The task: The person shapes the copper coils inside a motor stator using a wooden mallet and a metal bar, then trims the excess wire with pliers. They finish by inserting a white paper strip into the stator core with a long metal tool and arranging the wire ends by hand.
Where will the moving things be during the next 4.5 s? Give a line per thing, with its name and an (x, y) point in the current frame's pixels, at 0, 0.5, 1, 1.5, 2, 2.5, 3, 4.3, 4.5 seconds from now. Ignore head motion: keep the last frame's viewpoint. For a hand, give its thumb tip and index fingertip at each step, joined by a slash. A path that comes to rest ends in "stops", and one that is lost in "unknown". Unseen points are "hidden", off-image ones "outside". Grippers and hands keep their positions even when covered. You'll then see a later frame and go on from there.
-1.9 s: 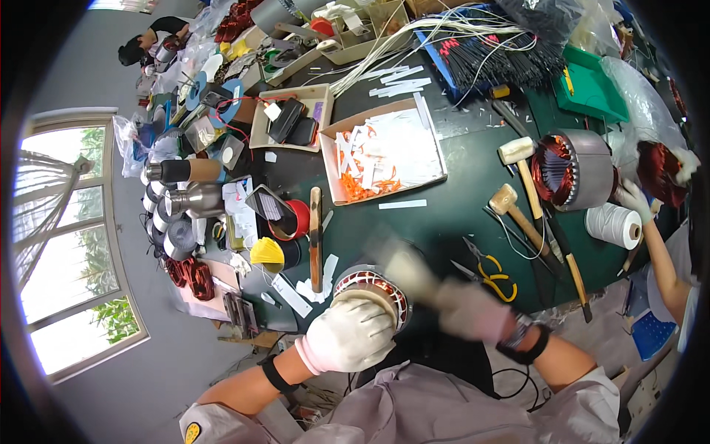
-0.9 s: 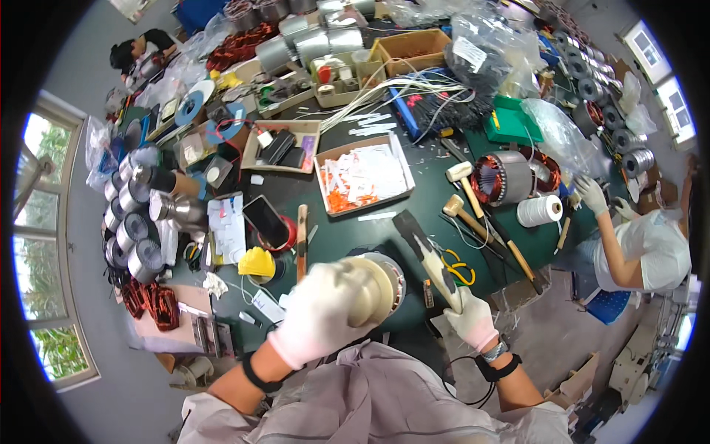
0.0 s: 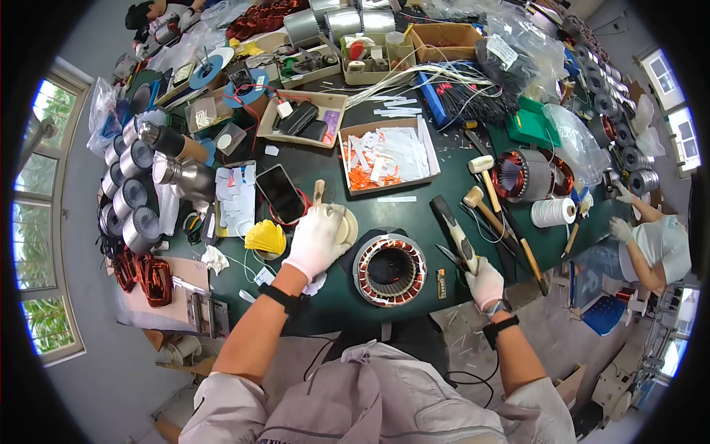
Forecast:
motor stator with copper coils: (389, 270) (391, 269) (399, 265) (427, 254) (381, 267) (378, 270) (398, 267) stops
dark cloth mat: (366, 244) (366, 244) (357, 260) (367, 247) stops
left hand: (345, 245)/(341, 209) (334, 284)/(324, 259) (356, 283)/(354, 276) (394, 260)/(399, 252) (413, 297)/(403, 295) (389, 286)/(389, 279) (394, 292)/(397, 291) (254, 276)/(242, 260) (365, 301)/(356, 256)
right hand: (468, 273)/(478, 266) (369, 309)/(382, 303) (374, 294)/(388, 292) (454, 255)/(455, 255) (421, 294)/(416, 288) (449, 305)/(446, 299) (451, 302)/(452, 287) (548, 233)/(532, 232) (437, 306)/(437, 286)

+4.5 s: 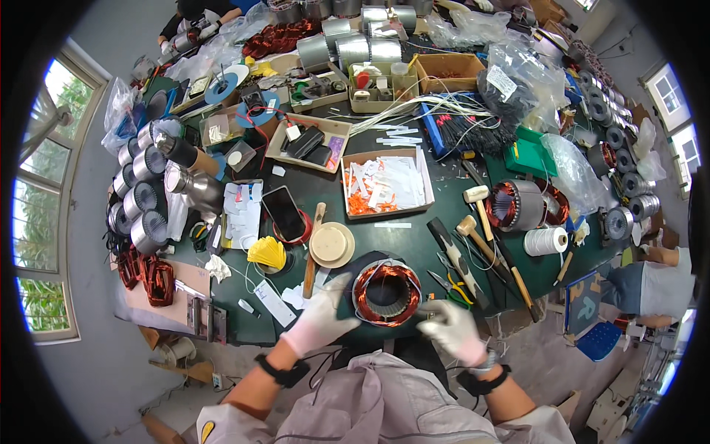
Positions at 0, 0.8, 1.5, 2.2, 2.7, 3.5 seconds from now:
brown wooden mallet: (477, 239) (477, 239) (477, 239) (477, 239) (477, 239) (515, 298)
left hand: (354, 318)/(349, 276) (308, 226)/(319, 234) (338, 324)/(330, 291) (328, 241)/(335, 250) (188, 265)/(193, 261) (350, 330)/(337, 302)
right hand: (421, 326)/(423, 307) (446, 305)/(439, 299) (479, 279)/(495, 260) (381, 352)/(381, 344) (495, 280)/(501, 269) (537, 313)/(538, 315)

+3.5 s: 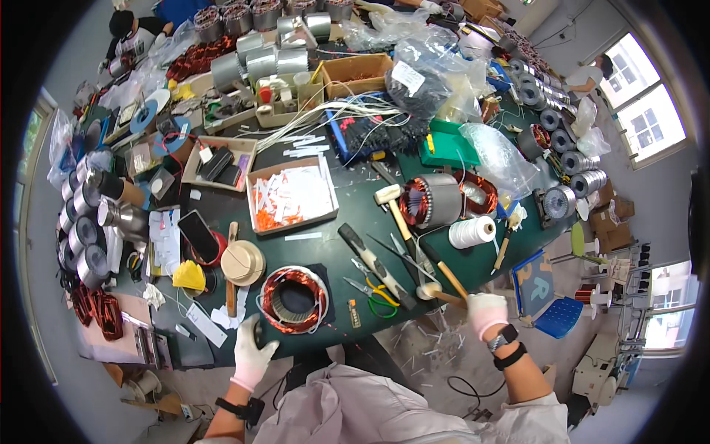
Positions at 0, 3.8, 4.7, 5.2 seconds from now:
motor stator with copper coils: (294, 299) (308, 309) (304, 303) (297, 304)
brown wooden mallet: (443, 295) (323, 340) (315, 324) (351, 279)
left hand: (275, 345)/(257, 319) (303, 345)/(271, 306) (302, 336)/(272, 294) (290, 341)/(259, 298)
right hand: (471, 307)/(474, 308) (350, 385)/(366, 380) (330, 383)/(337, 375) (360, 350)/(372, 346)

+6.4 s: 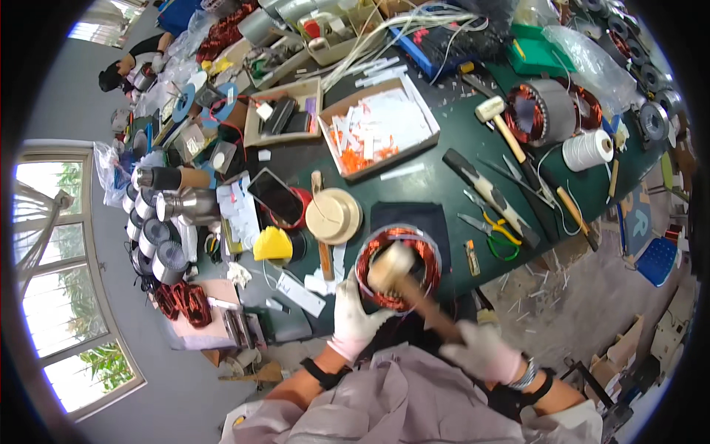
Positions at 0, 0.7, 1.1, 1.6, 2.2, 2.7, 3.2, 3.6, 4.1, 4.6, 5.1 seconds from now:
motor stator with copper coils: (398, 266) (402, 266) (391, 270) (400, 262) (400, 262) (400, 262) (379, 255) (388, 249) (411, 248) (388, 256) (389, 258)
beige stepped shaping plug: (333, 215) (333, 215) (333, 215) (333, 215) (330, 218) (409, 261) (375, 284) (383, 269) (399, 271) (385, 265) (405, 264)
brown wooden mallet: (410, 292) (465, 215) (467, 198) stops
left hand: (392, 311)/(356, 268) (374, 275)/(369, 241) (329, 229)/(332, 234) (297, 346)/(289, 334) (356, 383)/(360, 373) (334, 329)/(337, 319) (393, 321)/(341, 256) (404, 276)/(372, 223) (381, 280)/(360, 216) (415, 290)/(417, 276) (154, 318)/(163, 276)
right hand: (444, 346)/(454, 333) (492, 254)/(504, 245) (390, 264)/(393, 212) (531, 126)/(519, 128) (341, 234)/(318, 202) (433, 296)/(414, 240) (384, 290)/(386, 268) (381, 283)/(379, 265) (462, 284)/(478, 278) (458, 281)/(452, 253) (506, 225)/(510, 213)

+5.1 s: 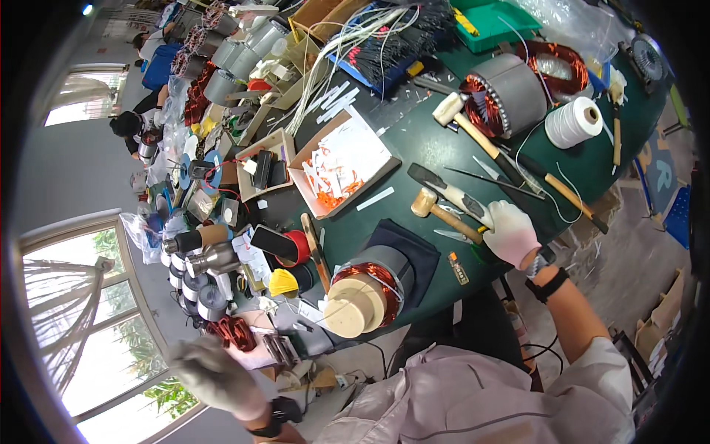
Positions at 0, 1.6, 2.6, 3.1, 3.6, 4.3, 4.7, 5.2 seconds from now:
beige stepped shaping plug: (354, 306) (372, 313) (374, 302) (370, 297) (365, 297) (356, 302) (354, 305) (351, 306)
flat metal bar wrapped in tape: (455, 196) (432, 264) (408, 267) (440, 264) (414, 258) (394, 266) (386, 269) (391, 271)
left hand: (184, 367)/(185, 344) (376, 327)/(379, 314) (373, 318)/(382, 299) (369, 311)/(382, 294) (368, 312)/(378, 294) (356, 313)/(368, 298) (359, 317)/(360, 295) (359, 331)/(360, 293)
right hand: (490, 228)/(492, 215) (426, 319)/(436, 315) (409, 324)/(421, 317) (421, 311)/(431, 309) (420, 311)/(436, 301) (394, 322)/(406, 315) (397, 324)/(411, 313) (403, 323)/(417, 315)

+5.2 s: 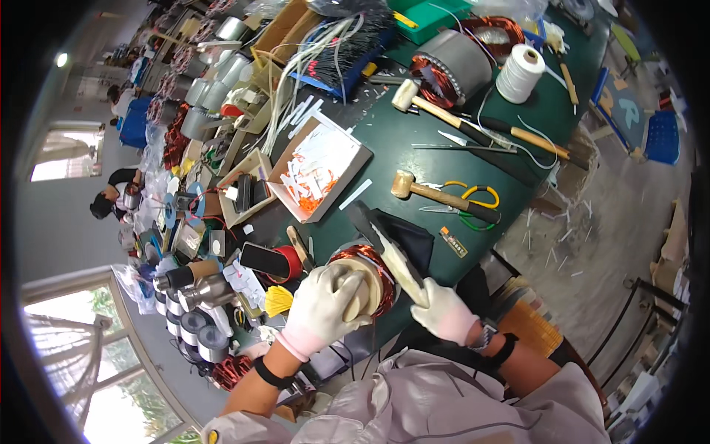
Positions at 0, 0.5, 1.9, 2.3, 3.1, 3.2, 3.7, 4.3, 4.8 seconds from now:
beige stepped shaping plug: (353, 290) (241, 327) (394, 125) stops
flat metal bar wrapped in tape: (388, 253) (394, 262) (480, 160) stops
left hand: (367, 320)/(359, 271) (250, 357)/(203, 330) (195, 284)/(190, 270) (392, 345)/(367, 325) (367, 375)/(376, 358) (414, 361)/(417, 357) (477, 341)/(477, 338) (420, 342)/(419, 338) (380, 323)/(377, 318)
right hand: (413, 308)/(426, 298) (440, 303)/(450, 296) (454, 271)/(437, 226) (376, 271)/(368, 220) (456, 256)/(455, 249) (459, 259)/(449, 240) (474, 257)/(467, 237) (461, 246)/(464, 240) (447, 238)/(450, 234)

